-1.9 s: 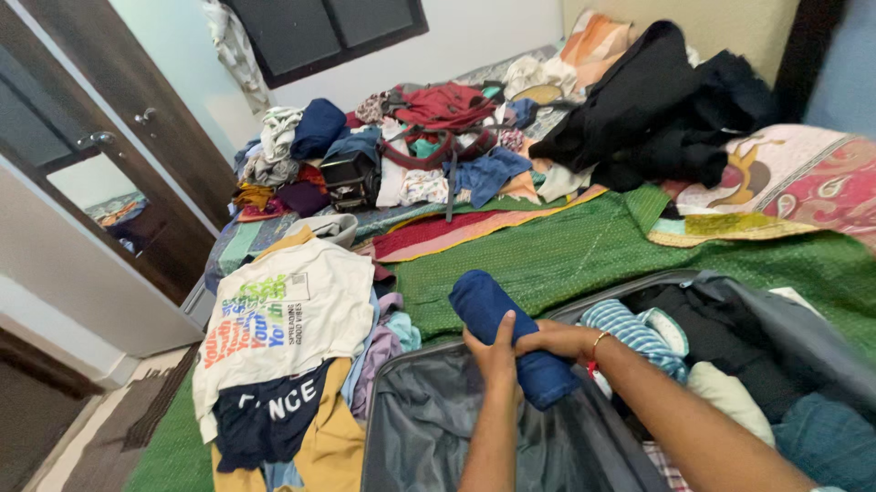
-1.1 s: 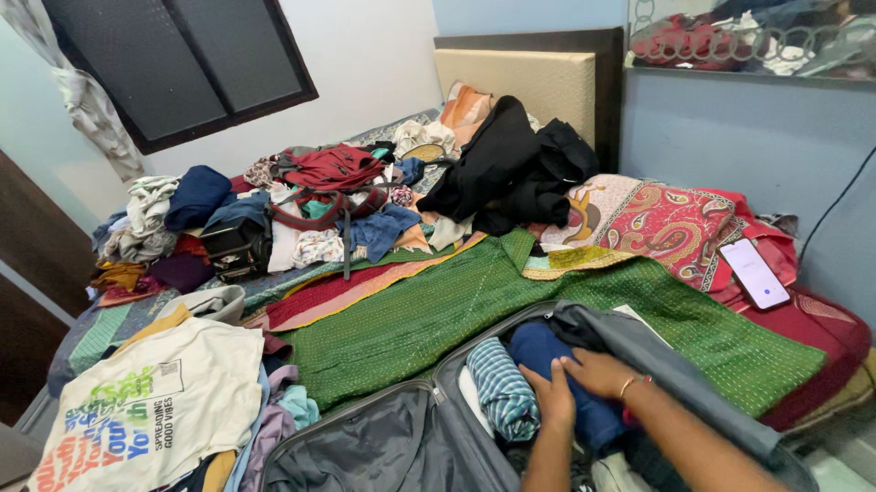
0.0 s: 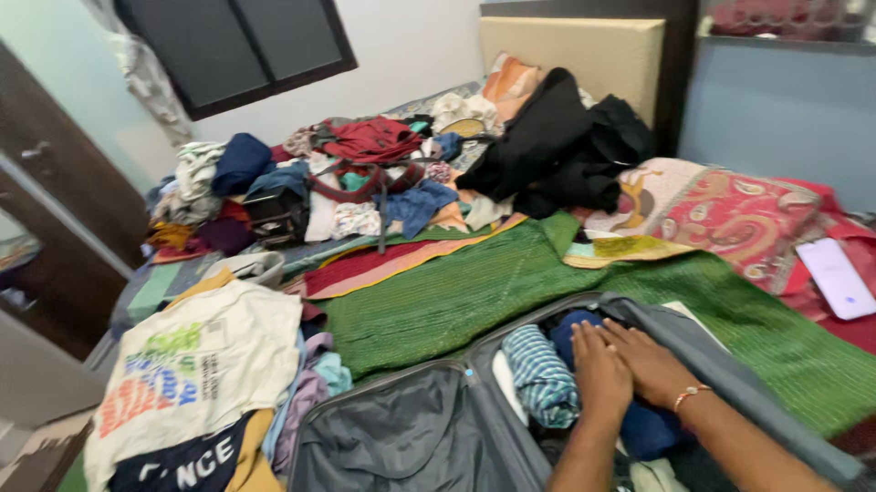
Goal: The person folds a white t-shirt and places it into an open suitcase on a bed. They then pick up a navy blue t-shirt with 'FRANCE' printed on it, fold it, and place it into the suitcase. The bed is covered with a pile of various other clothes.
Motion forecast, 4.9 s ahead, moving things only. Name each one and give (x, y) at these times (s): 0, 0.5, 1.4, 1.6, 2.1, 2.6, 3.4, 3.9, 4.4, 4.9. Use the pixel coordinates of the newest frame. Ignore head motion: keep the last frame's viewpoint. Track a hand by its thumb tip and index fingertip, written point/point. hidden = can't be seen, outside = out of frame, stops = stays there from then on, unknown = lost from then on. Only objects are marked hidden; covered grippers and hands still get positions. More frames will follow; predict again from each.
rolled dark blue garment: (619, 383) (549, 348) stops
white printed t-shirt: (192, 372) (192, 372) (175, 366) (196, 361) (420, 394) (429, 422) (407, 326) (397, 402) (360, 329) (399, 406)
left hand: (614, 346)/(585, 319) (371, 370)/(352, 354) (256, 352)/(257, 349) (330, 309)/(339, 306) (403, 406)/(396, 390) (428, 430)/(438, 414) (325, 355)/(325, 343) (343, 382)/(353, 387) (286, 375)/(294, 367) (334, 432)/(341, 429)
right hand: (607, 360)/(593, 328) (407, 428)/(402, 401) (416, 475)/(406, 443) (407, 438)/(414, 402) (460, 366)/(434, 368) (427, 349)/(404, 368) (431, 328)/(420, 337) (437, 337)/(439, 346) (442, 293)/(448, 267) (470, 381)/(454, 364)

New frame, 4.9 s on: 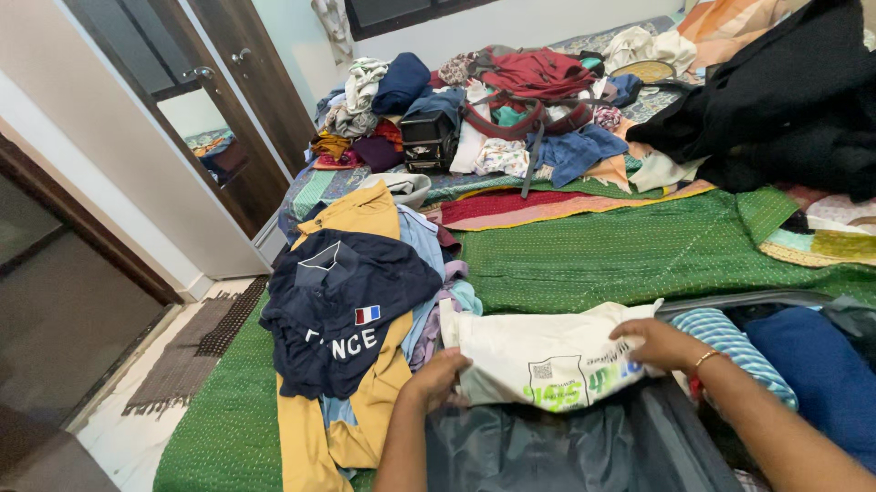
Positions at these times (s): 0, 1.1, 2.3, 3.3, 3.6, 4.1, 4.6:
white printed t-shirt: (547, 358) (561, 392) (557, 384) (539, 266) (571, 226) (536, 336) (545, 213)
left hand: (471, 359)/(476, 358) (493, 386)/(462, 355) (574, 337)/(566, 322) (431, 255)/(436, 244) (436, 240)/(445, 225) (454, 342)/(460, 341) (434, 248)/(439, 233)
right hand: (623, 357)/(606, 332) (621, 345)/(643, 311) (620, 319)/(622, 298) (628, 206)/(618, 211) (632, 201)/(648, 162) (618, 331)/(613, 335) (637, 183)/(635, 172)

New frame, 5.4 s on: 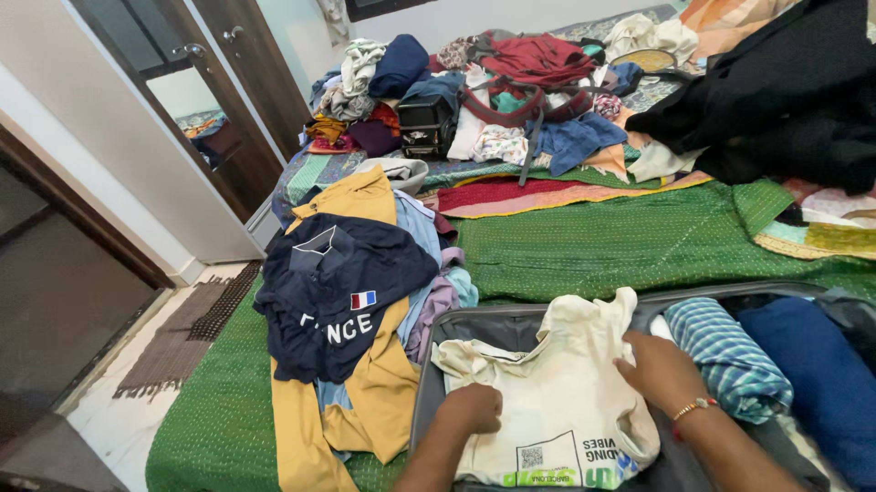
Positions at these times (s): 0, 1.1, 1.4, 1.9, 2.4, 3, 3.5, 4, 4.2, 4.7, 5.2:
white printed t-shirt: (554, 403) (532, 414) (541, 423) (543, 416) (566, 392) (550, 412) (564, 395) (555, 379) (554, 368) (518, 224) (558, 345)
left hand: (490, 428)/(494, 414) (454, 353)/(455, 337) (542, 350)/(538, 328) (500, 442)/(487, 389) (615, 475)/(601, 431) (541, 358)/(527, 343) (530, 354)/(491, 339) (548, 388)/(495, 366) (542, 373)/(510, 352) (507, 261)/(494, 236) (557, 434)/(542, 388)
right hand: (615, 364)/(625, 338) (545, 399)/(536, 376) (566, 387)/(557, 357) (554, 394)/(560, 339) (554, 308)/(547, 285) (562, 414)/(572, 383) (593, 373)/(575, 351) (598, 436)/(568, 420) (594, 395)/(567, 391) (566, 286)/(543, 260) (569, 407)/(555, 401)

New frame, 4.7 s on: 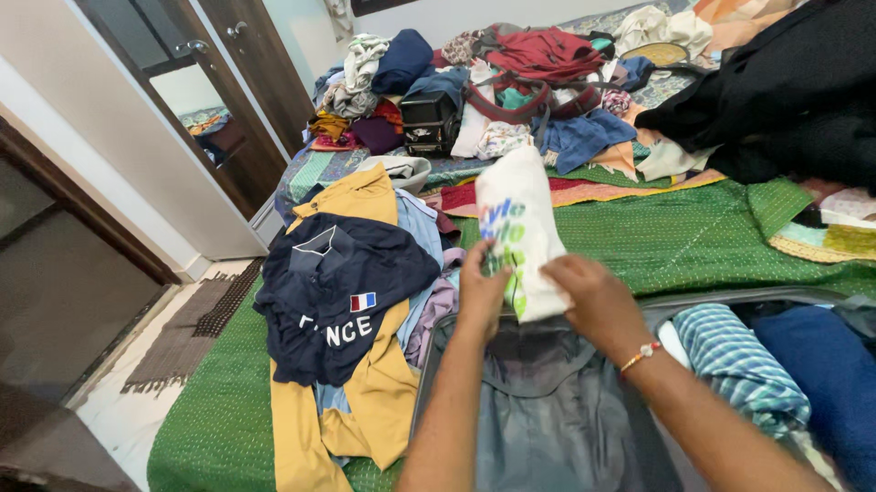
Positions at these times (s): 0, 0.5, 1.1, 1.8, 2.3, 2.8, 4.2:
white printed t-shirt: (521, 235) (562, 359) (568, 355) (547, 384) (546, 397) (546, 383) (551, 379)
left hand: (509, 273)/(496, 246) (561, 455)/(546, 406) (523, 406)/(531, 389) (505, 415)/(495, 407) (527, 483)/(538, 447) (531, 423)/(532, 411) (547, 410)/(543, 397)
right hand: (571, 302)/(547, 275) (574, 423)/(559, 416) (589, 404)/(570, 388) (583, 430)/(570, 419) outside/(555, 455) (553, 422)/(556, 410) (545, 423)/(548, 412)

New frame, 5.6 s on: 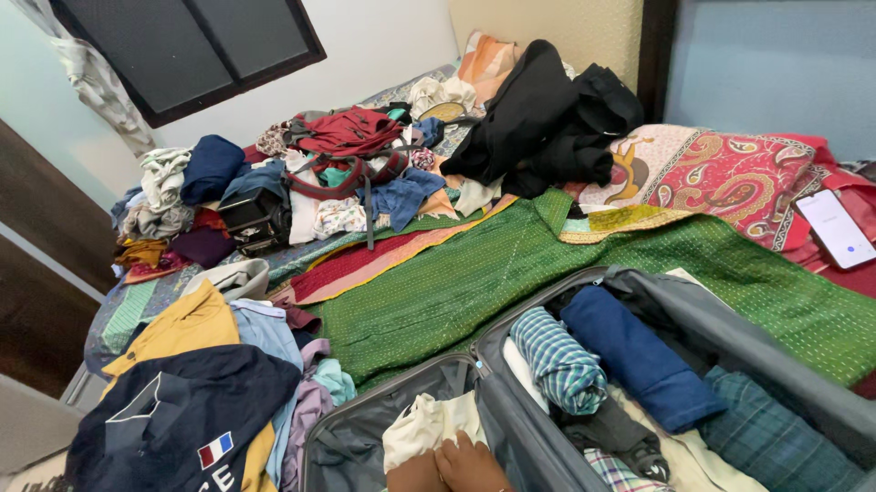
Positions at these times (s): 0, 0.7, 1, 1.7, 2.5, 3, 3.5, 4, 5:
white printed t-shirt: (433, 435) (434, 431) (428, 431) (429, 424) (429, 429) (424, 439) (424, 446) (422, 450) (426, 440)
left hand: (436, 460)/(431, 461) (441, 451)/(431, 432) (440, 453)/(427, 446) (430, 455)/(426, 436) (437, 461)/(421, 438) (441, 457)/(428, 455) (426, 460)/(418, 456) (434, 481)/(421, 463) (429, 472)/(419, 444)
right hand: (443, 466)/(438, 446) (436, 450)/(435, 427) (437, 452)/(431, 426) (448, 458)/(434, 425) (437, 441)/(439, 433) (443, 460)/(429, 423) (437, 464)/(437, 446) (440, 469)/(441, 444) (436, 470)/(443, 429)

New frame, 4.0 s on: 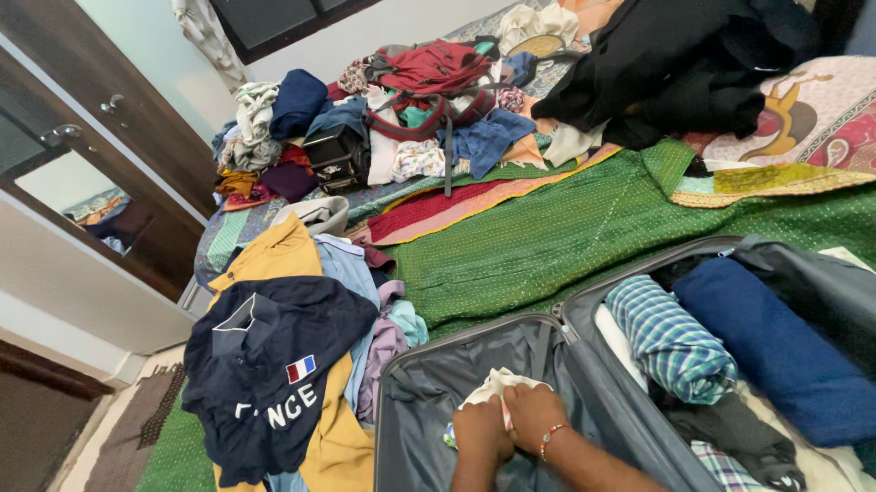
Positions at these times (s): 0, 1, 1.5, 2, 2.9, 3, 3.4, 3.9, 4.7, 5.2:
white printed t-shirt: (495, 402) (499, 393) (493, 391) (495, 393) (510, 418) (510, 418) (516, 373) (775, 284) (792, 302) hidden
left hand: (505, 433)/(493, 413) (501, 424)/(493, 396) (490, 422)/(489, 402) (482, 413)/(480, 370) (513, 436)/(493, 393) (512, 432)/(491, 386) (503, 400)/(456, 363) (799, 318)/(735, 266) (725, 337)/(716, 308) (332, 400)/(328, 388)
right hand: (513, 423)/(515, 399) (508, 423)/(518, 386) (501, 416)/(497, 378) (498, 401)/(505, 382) (518, 434)/(505, 395) (527, 429)/(506, 394) (529, 392)/(529, 358) (789, 335)/(821, 264) (755, 317)/(756, 296) (523, 456)/(512, 422)

